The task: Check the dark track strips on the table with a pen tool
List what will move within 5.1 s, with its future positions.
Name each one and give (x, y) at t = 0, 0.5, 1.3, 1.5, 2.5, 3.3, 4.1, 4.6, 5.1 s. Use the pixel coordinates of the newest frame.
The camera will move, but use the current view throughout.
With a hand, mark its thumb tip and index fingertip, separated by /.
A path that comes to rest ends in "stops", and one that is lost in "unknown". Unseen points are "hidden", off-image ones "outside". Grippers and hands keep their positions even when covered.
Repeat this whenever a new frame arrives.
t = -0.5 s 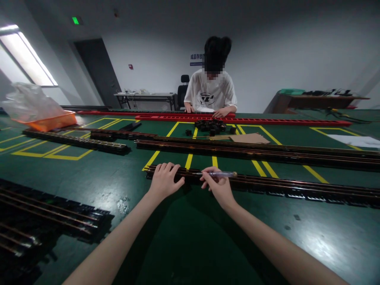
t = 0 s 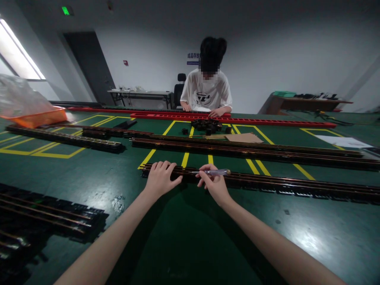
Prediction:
translucent pen tool: (214, 173) (215, 173) (215, 171) (216, 171) (217, 171) (229, 171) (234, 171) (229, 170) (236, 174)
long dark track strip with copper rails: (270, 183) (270, 183) (265, 182) (264, 183) (262, 182) (266, 182) (266, 183) (268, 183) (269, 183)
left hand: (181, 175)/(176, 165) (180, 173)/(176, 166) (173, 171)/(177, 164) (171, 170)/(177, 164) (176, 173)/(178, 165) (178, 174)/(178, 165) (179, 174)/(178, 165) (179, 174)/(178, 165) (182, 176)/(181, 165)
right hand: (198, 170)/(200, 172) (199, 172)/(200, 172) (201, 170)/(202, 171) (202, 170)/(203, 171) (201, 170)/(203, 171) (214, 169)/(214, 172) (219, 168)/(221, 171) (215, 169)/(216, 172) (219, 172)/(219, 173)

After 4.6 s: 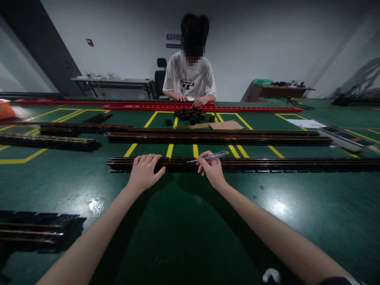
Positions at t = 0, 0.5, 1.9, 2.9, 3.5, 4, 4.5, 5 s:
translucent pen tool: (212, 157) (218, 160) (230, 158) (232, 161) (231, 161) (239, 159) (245, 159) (251, 158)
long dark track strip with copper rails: (246, 165) (248, 165) (255, 164) (256, 164) (253, 165) (250, 164) stops
left hand: (164, 166)/(162, 157) (166, 168)/(165, 157) (194, 166)/(186, 157) (196, 165)/(187, 156) (196, 163)/(189, 157) stops
right hand: (199, 157)/(200, 160) (203, 160)/(202, 161) (215, 157)/(214, 159) (216, 160)/(216, 162) (216, 161)/(215, 162) (221, 158)/(221, 160) (227, 157)/(228, 159) (233, 157)/(234, 159)

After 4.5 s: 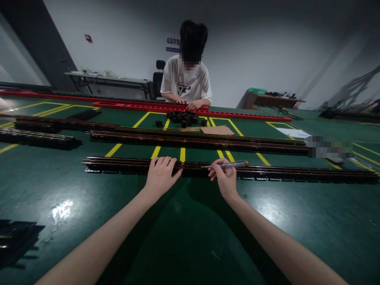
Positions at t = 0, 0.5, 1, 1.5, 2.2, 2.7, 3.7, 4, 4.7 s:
translucent pen tool: (230, 165) (235, 165) (234, 164) (235, 165) (233, 167) (233, 168) (234, 168) (236, 167) (241, 166)
long dark track strip with copper rails: (235, 172) (233, 172) (232, 172) (229, 171) (219, 170) stops
left hand: (181, 169)/(177, 161) (182, 169)/(176, 161) (182, 169)/(177, 160) (180, 169)/(181, 160) (192, 174)/(188, 161) stops
right hand: (212, 163)/(212, 165) (218, 163)/(218, 165) (216, 163)/(216, 166) (216, 163)/(216, 166) (215, 165)/(216, 167) (215, 166)/(216, 168) (216, 166)/(216, 168) (218, 165)/(218, 168) (224, 164)/(223, 167)

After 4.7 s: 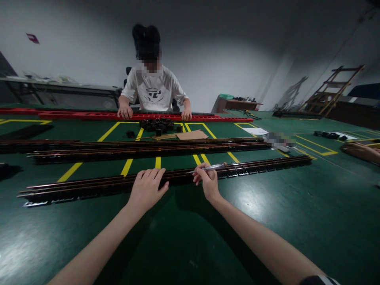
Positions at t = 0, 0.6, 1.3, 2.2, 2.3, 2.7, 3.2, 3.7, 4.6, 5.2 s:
left hand: (169, 180)/(165, 170) (168, 181)/(165, 170) (169, 180)/(166, 170) (165, 176)/(158, 172) (165, 176)/(159, 172) (169, 182)/(167, 170) (167, 177)/(161, 174) (162, 173)/(156, 175) (168, 179)/(164, 170) (167, 179)/(164, 170)
right hand: (197, 168)/(196, 171) (205, 167)/(205, 169) (205, 167)/(206, 169) (198, 168)/(198, 172) (197, 169)/(198, 171) (197, 168)/(197, 172) (193, 170)/(194, 172) (191, 172)/(191, 173) (201, 168)/(201, 170) (205, 167)/(206, 170)

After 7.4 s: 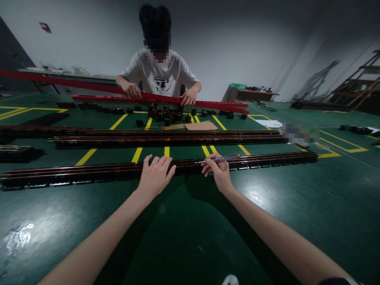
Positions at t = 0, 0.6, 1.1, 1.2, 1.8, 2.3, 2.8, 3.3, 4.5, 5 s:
translucent pen tool: (224, 159) (224, 159) (226, 158) (228, 159) (227, 160) (226, 158) (226, 159) (220, 161) (220, 160) (217, 162)
long dark track strip with copper rails: (184, 166) (180, 167) (179, 167) (179, 167) (179, 167) (178, 167) (178, 167) (172, 168) (166, 168) (164, 169)
left hand: (176, 166)/(173, 160) (173, 164)/(169, 162) (170, 163)/(167, 162) (171, 163)/(167, 162) (170, 164)/(168, 163) (171, 164)/(168, 163) (176, 167)/(172, 160) (174, 166)/(168, 161) (172, 162)/(164, 163) (177, 168)/(172, 160)

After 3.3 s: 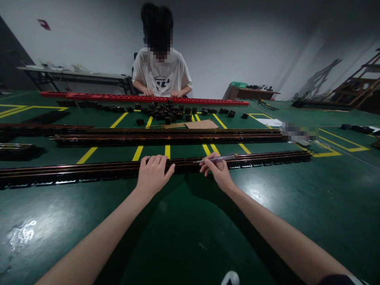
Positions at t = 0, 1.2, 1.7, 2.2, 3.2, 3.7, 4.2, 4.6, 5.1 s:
long dark track strip with copper rails: (173, 166) (167, 167) (165, 167) (163, 167) (161, 167) (157, 168) (157, 168) (157, 168) (153, 169)
right hand: (204, 159)/(205, 162) (205, 157)/(205, 160) (201, 161)/(202, 162) (199, 162)/(199, 162) (203, 159)/(203, 161) (198, 162)/(197, 163) (203, 158)/(203, 160) (204, 158)/(204, 160) (199, 161)/(199, 162)

